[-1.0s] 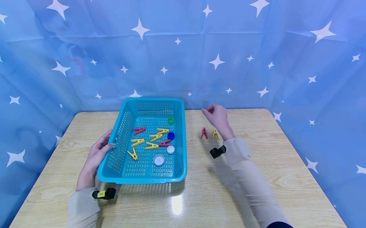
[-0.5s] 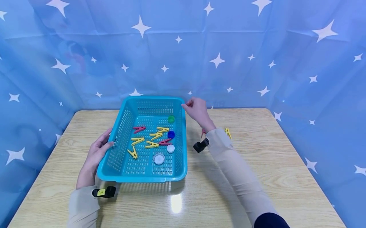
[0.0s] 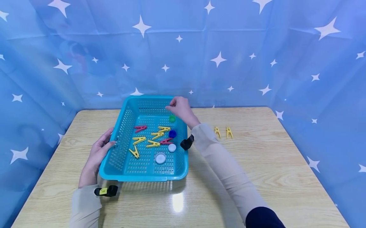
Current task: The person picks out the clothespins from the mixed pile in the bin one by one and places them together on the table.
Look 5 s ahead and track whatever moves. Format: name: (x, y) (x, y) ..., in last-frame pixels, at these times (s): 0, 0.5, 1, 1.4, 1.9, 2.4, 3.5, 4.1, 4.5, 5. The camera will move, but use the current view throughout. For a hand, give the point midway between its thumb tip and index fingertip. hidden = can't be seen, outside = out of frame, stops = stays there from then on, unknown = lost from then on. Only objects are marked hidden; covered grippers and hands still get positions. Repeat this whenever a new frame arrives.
yellow clothespin: (164, 129) (164, 129) (164, 129) (164, 129) hidden hidden (155, 126) (152, 122) (153, 119) (157, 113)
right hand: (172, 107) (162, 117) (163, 119) (164, 121) (163, 125) (161, 126) (161, 128) (157, 124) (158, 119) (161, 113)

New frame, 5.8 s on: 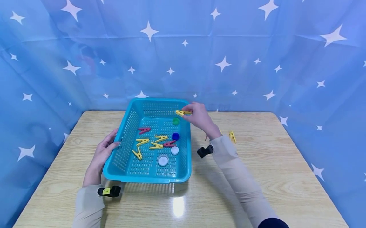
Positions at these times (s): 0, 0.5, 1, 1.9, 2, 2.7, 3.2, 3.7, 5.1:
yellow clothespin: (182, 113) (207, 115) (229, 119) (244, 132) (244, 133) (243, 135) stops
right hand: (186, 113) (211, 116) (233, 120) (249, 134) (250, 136) (248, 139) (246, 123) (231, 112) (182, 105)

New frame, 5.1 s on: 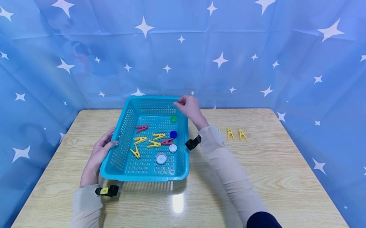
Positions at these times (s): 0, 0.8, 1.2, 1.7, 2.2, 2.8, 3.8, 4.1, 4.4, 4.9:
right hand: (180, 103) (160, 110) (150, 115) (148, 123) (146, 131) (145, 137) (150, 135) (150, 133) (148, 135) (146, 138)

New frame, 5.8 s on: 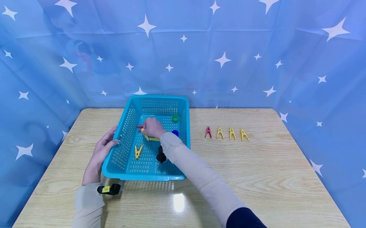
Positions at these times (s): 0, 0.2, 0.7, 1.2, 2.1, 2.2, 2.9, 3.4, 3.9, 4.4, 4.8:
yellow clothespin: (144, 134) (144, 133) (148, 126) (157, 118) (191, 118) (193, 118) (207, 130) (209, 140) (209, 145) stops
right hand: (149, 133) (148, 131) (152, 125) (159, 117) (193, 115) (196, 117) (210, 129) (214, 138) (213, 143) stops

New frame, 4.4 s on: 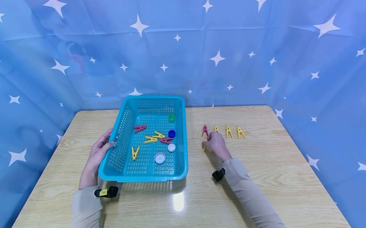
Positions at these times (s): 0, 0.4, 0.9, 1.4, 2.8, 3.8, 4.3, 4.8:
right hand: (210, 143) (209, 142) (201, 122) (178, 112) (160, 128) (157, 133) (160, 130) (159, 133)

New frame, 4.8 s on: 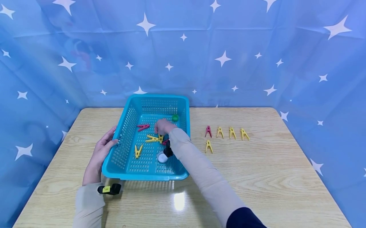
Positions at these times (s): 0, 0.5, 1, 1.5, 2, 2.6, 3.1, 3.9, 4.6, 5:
yellow clothespin: (161, 138) (156, 133) (154, 127) (155, 117) (165, 111) (184, 112) (203, 113) (226, 129) (225, 144) (223, 146)
right hand: (162, 133) (166, 132) (162, 128) (161, 117) (172, 111) (192, 113) (210, 116) (232, 132) (230, 147) (229, 151)

